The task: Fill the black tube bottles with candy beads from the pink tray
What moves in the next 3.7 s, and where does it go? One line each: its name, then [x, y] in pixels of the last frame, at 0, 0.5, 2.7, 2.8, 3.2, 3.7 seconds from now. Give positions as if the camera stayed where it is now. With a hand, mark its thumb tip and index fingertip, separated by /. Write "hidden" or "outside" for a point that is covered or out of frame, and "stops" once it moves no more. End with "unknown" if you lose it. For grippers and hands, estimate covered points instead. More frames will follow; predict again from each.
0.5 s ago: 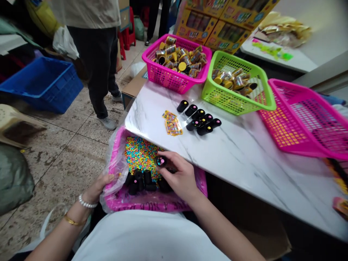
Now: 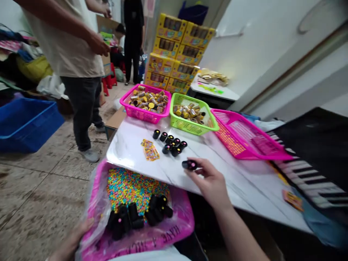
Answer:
black tube bottle with pink dot: [189, 165] [188, 152] stops
right hand: [187, 170]/[187, 160] [194, 170]/[195, 163] [187, 164]/[192, 158] [191, 170]/[196, 167] [150, 205]/[143, 197] [140, 197]/[137, 194]

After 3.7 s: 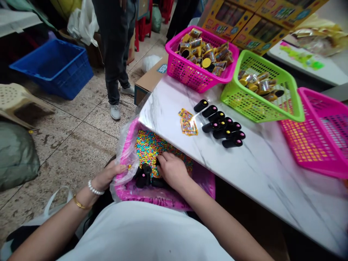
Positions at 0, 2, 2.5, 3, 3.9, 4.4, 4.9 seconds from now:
black tube bottle with yellow dot: hidden [263, 163] [254, 150] [246, 143] stops
black tube bottle with yellow dot: hidden hidden hidden hidden [176, 170] [228, 170] [242, 151]
right hand: [163, 164]/[160, 161] [260, 168]/[264, 164] [253, 152]/[254, 148] [203, 179]/[200, 174] [174, 175]/[172, 166] [228, 177]/[231, 164] [244, 169]/[255, 163]

